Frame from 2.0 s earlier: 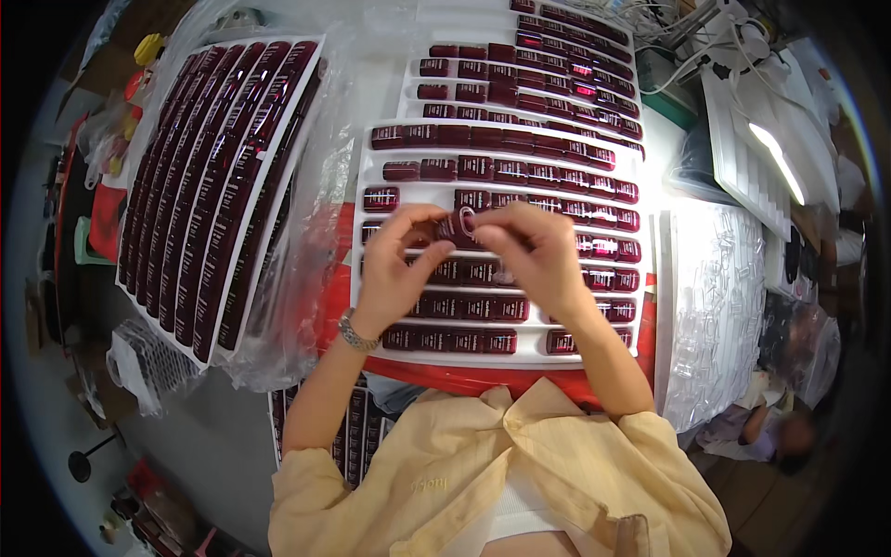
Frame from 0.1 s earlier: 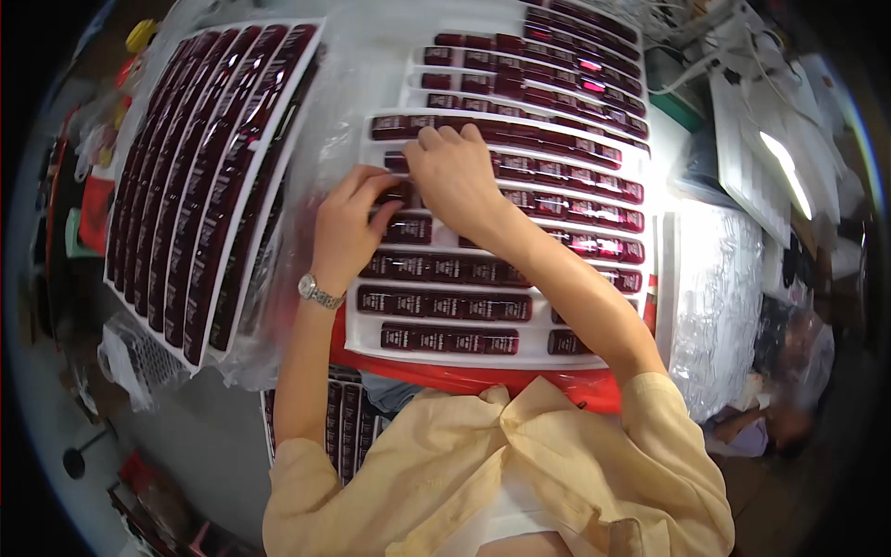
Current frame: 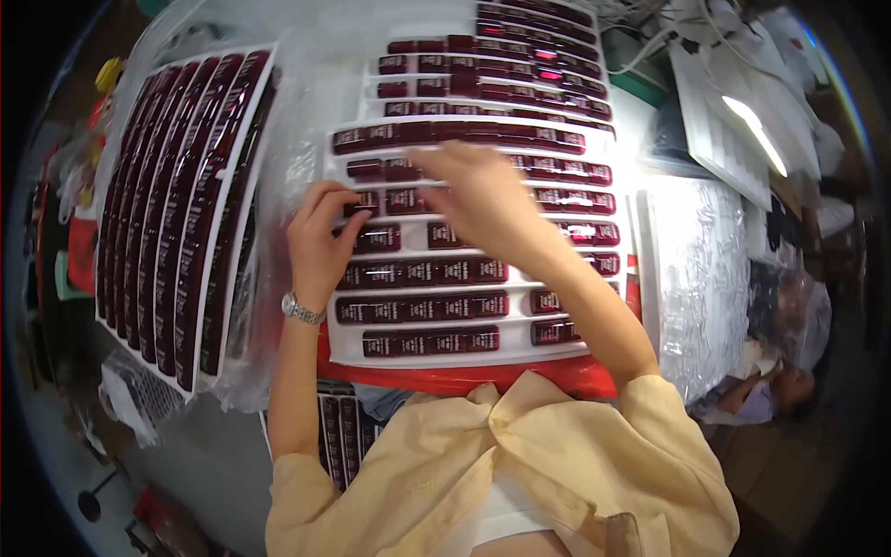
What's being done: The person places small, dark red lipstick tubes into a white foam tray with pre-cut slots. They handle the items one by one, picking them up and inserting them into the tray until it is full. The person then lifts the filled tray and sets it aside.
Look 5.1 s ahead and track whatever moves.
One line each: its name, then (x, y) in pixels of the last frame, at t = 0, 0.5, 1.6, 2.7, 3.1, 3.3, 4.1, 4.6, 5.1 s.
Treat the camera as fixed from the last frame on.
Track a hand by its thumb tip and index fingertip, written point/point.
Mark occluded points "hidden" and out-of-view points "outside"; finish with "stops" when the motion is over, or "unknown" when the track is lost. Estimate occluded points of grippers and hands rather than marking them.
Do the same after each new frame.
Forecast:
dark red lipstick tube: (571, 142) (571, 142) (571, 142) (571, 142) (567, 143) (594, 151) (606, 149) stops
dark red lipstick tube: (544, 139) (544, 139) (544, 139) (544, 139) (548, 140) (550, 140) (557, 140) (626, 202) (622, 198)
clear plastic insert: hidden hidden hidden hidden hidden (656, 161) (673, 172) (633, 194) hidden
left hand: (363, 213)/(356, 197) (393, 242)/(390, 222) (403, 249)/(403, 215) (423, 217)/(429, 190) (560, 149)/(563, 132) (588, 166)/(589, 142) (558, 158)/(558, 132) (620, 217)/(625, 192) (620, 212)/(618, 182)
right hand: (444, 189)/(431, 155) (675, 238)/(684, 237) (669, 256)/(677, 247) (685, 256)/(693, 248) (697, 223)/(699, 204) (663, 174)/(658, 154) (680, 173)/(678, 171) (639, 190)/(633, 195) (642, 204)/(650, 183)

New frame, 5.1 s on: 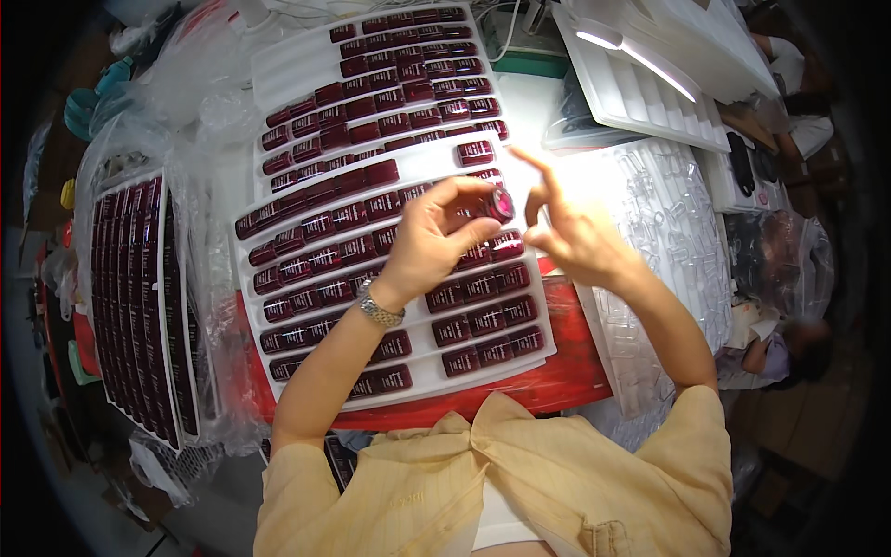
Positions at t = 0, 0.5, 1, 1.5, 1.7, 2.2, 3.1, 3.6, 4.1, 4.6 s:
dark red lipstick tube: (490, 205) (443, 158) stops
dark red lipstick tube: (381, 173) (390, 165) (447, 220) (401, 184) (413, 164) stops
dark red lipstick tube: (349, 182) (349, 182) (349, 182) (382, 201) (397, 209) (439, 234) (372, 174) stops
dark red lipstick tube: (320, 192) (320, 192) (320, 192) (320, 192) (320, 192) (320, 192) (326, 185) (359, 209) (340, 186) (340, 186)
clear plastic insert: hidden hidden (485, 228) (491, 212) (495, 205) (454, 225) hidden hidden hidden hidden
clear plastic insert: hidden hidden hidden hidden hidden hidden hidden (387, 200) (407, 154) hidden
left hand: (498, 220)/(490, 186) (413, 179)/(402, 150) (446, 241)/(446, 205) (401, 207)/(395, 181) (407, 180)/(396, 158) (428, 251)/(436, 217) (335, 198)/(327, 170) (373, 223)/(360, 193) (306, 206)/(299, 181) (328, 209)/(319, 184)
right hand: (519, 203)/(535, 171) (637, 169)/(642, 157) (486, 231)/(494, 231) (483, 218)/(497, 209) (499, 200)/(500, 191) (463, 220)/(452, 199) (627, 182)/(624, 164) (405, 206)/(398, 186) (412, 158)/(411, 136) (516, 301)/(513, 240)

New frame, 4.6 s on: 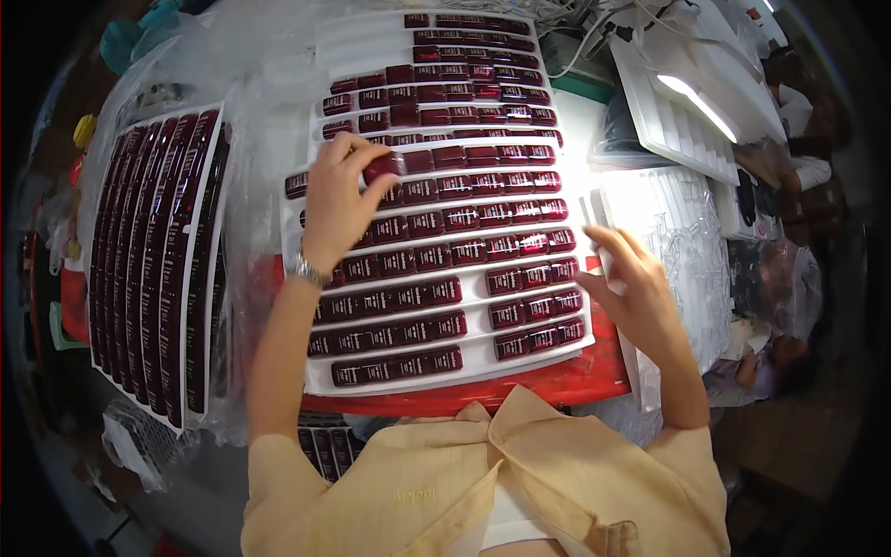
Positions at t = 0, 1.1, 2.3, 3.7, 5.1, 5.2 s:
dark red lipstick tube: hidden (465, 262) hidden (351, 173) stops
dark red lipstick tube: (297, 185) (297, 185) (338, 203) (319, 182) stops
dark red lipstick tube: (443, 291) (443, 291) (443, 291) (445, 289) (535, 351) (579, 356)
clear plastic insert: hidden hidden (445, 189) (572, 294) hidden hidden
left hand: (397, 182)/(393, 155) (459, 283)/(462, 238) (351, 205)/(332, 180) (447, 298)/(445, 284) (502, 320)/(532, 326) (552, 327)/(579, 338)
right hand: (577, 288)/(581, 233) (512, 261)/(518, 243) (454, 193)/(457, 165) (558, 300)/(564, 288) (549, 353)/(545, 327) (600, 344)/(603, 330)

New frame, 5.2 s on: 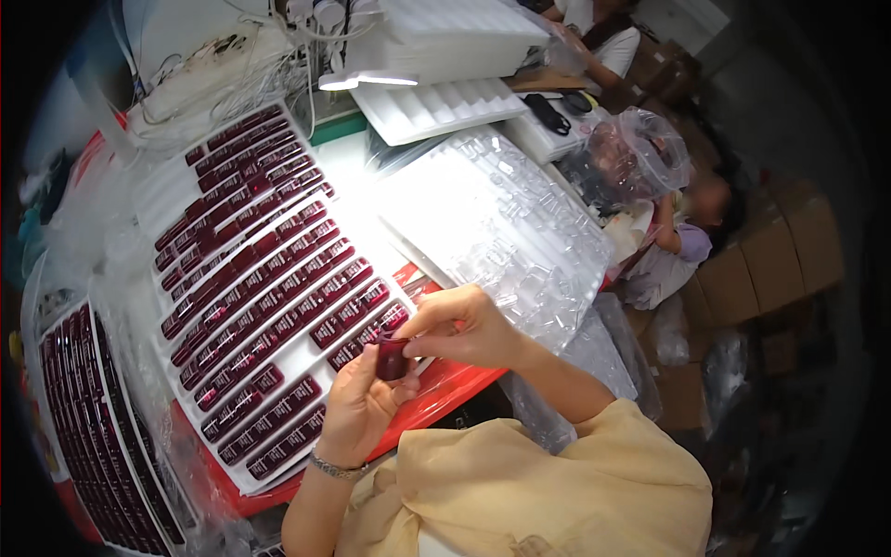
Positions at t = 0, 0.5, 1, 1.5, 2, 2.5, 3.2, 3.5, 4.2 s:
dark red lipstick tube: (391, 358) (270, 417) (270, 374) (298, 352) stops
dark red lipstick tube: (309, 387) (309, 387) (309, 387) (309, 387) (324, 406) (320, 375) stops
clear plastic insert: hidden hidden hidden hidden hidden hidden hidden (311, 338) (338, 391)
left hand: (360, 347)/(400, 342) (284, 408)/(279, 394) (285, 386)/(267, 367) (307, 366)/(290, 351) (341, 403)/(318, 390) (311, 407)/(286, 382) (316, 401)/(289, 385) (311, 404)/(290, 388) (344, 417)/(320, 404)
right hand: (412, 336)/(403, 324) (626, 159)/(622, 145) (330, 334)/(309, 313) (376, 272)/(372, 279) (315, 400)/(295, 353) (456, 246)/(451, 232) (285, 366)/(310, 362) (295, 329)/(306, 339) (336, 369)/(326, 355)

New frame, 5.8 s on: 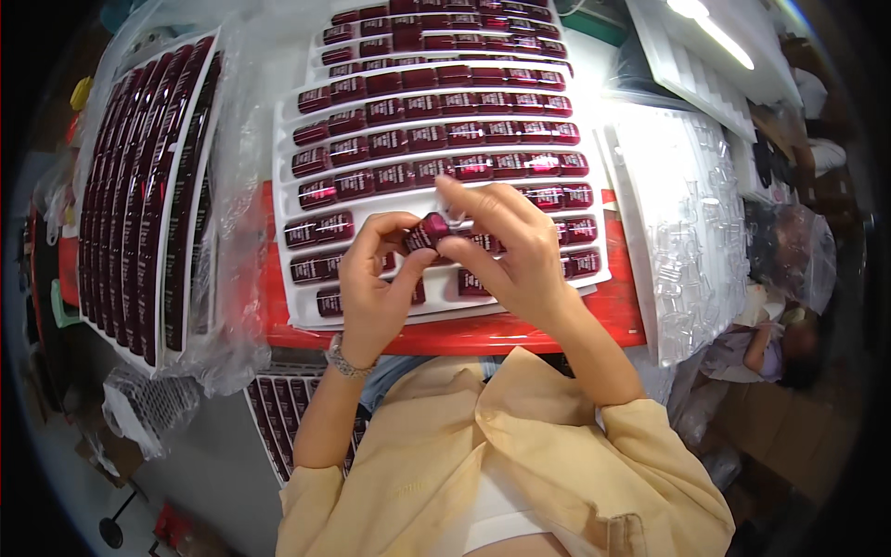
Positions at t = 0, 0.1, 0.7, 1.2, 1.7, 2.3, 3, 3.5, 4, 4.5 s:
dark red lipstick tube: (427, 233) (434, 228) (414, 248) (468, 282) (426, 211) stops
dark red lipstick tube: hidden hidden (409, 292) (409, 292) (409, 292) (421, 286) stops
dark red lipstick tube: (377, 256) (377, 256) (377, 256) (377, 256) (377, 256) (377, 256) (377, 256) (403, 260) (403, 253) (403, 253)
dark red lipstick tube: (336, 227) (336, 227) (336, 227) (336, 227) (336, 227) (336, 227) (336, 227) (336, 227) (338, 223) (431, 268)
clear plastic insert: (454, 212) (476, 243) hidden hidden hidden hidden hidden hidden hidden hidden
clear plastic insert: hidden hidden hidden hidden hidden (451, 273) (483, 206) hidden hidden hidden
left hand: (433, 251)/(417, 220) (441, 246)/(430, 215) (421, 265)/(406, 221) (478, 302)/(475, 263) (425, 236)/(415, 197) (420, 303)/(404, 271) (414, 292)/(408, 268) (406, 283)/(394, 251) (354, 240)/(345, 207) (433, 284)/(424, 251)
right hand: (455, 230)/(452, 193) (480, 237)/(472, 208) (485, 264)/(493, 250) (469, 261)/(479, 235) (676, 173)/(670, 149) (444, 211)/(429, 211) (485, 196)/(478, 188) (434, 305)/(445, 201) (664, 239)/(676, 226) (471, 225)/(459, 217)

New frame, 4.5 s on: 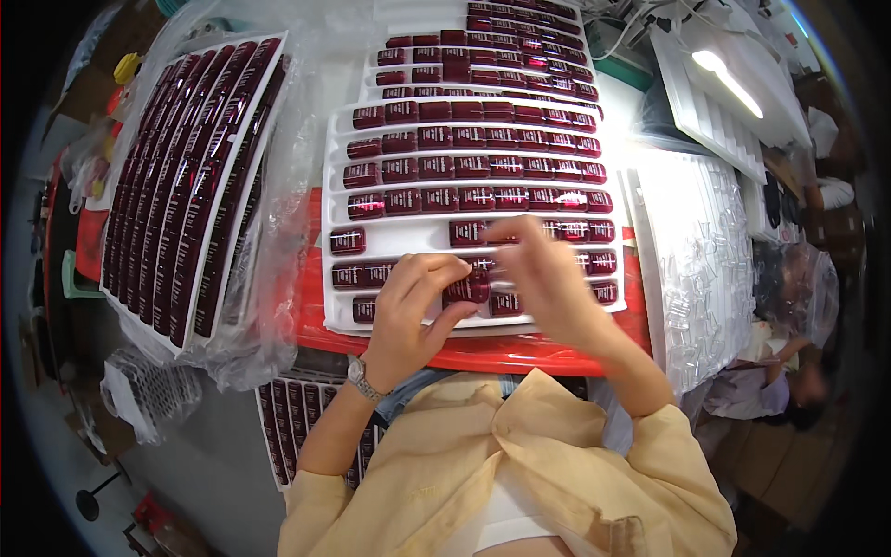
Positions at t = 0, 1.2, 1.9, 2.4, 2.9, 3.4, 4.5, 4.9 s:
dark red lipstick tube: (466, 285) (435, 236) stops
dark red lipstick tube: (347, 240) (399, 264) (397, 238) stops
dark red lipstick tube: (383, 273) (383, 273) (383, 273) (443, 300) (397, 273) stops
dark red lipstick tube: hidden hidden hidden hidden hidden (192, 261) (351, 240) (363, 238)
left hand: (465, 301)/(462, 270) (410, 273)/(397, 241) (382, 270)/(377, 240) (425, 309)/(421, 275) (389, 281)/(381, 259) (198, 246)/(176, 239) (367, 261)/(358, 225) (396, 286)/(398, 268)
right hand: (507, 249)/(495, 242) (481, 217)/(474, 222) (492, 232)/(489, 216) (447, 317)/(436, 276) (702, 233)/(711, 219) (707, 225)/(711, 217) (458, 209)/(454, 201) (460, 228)/(442, 207)

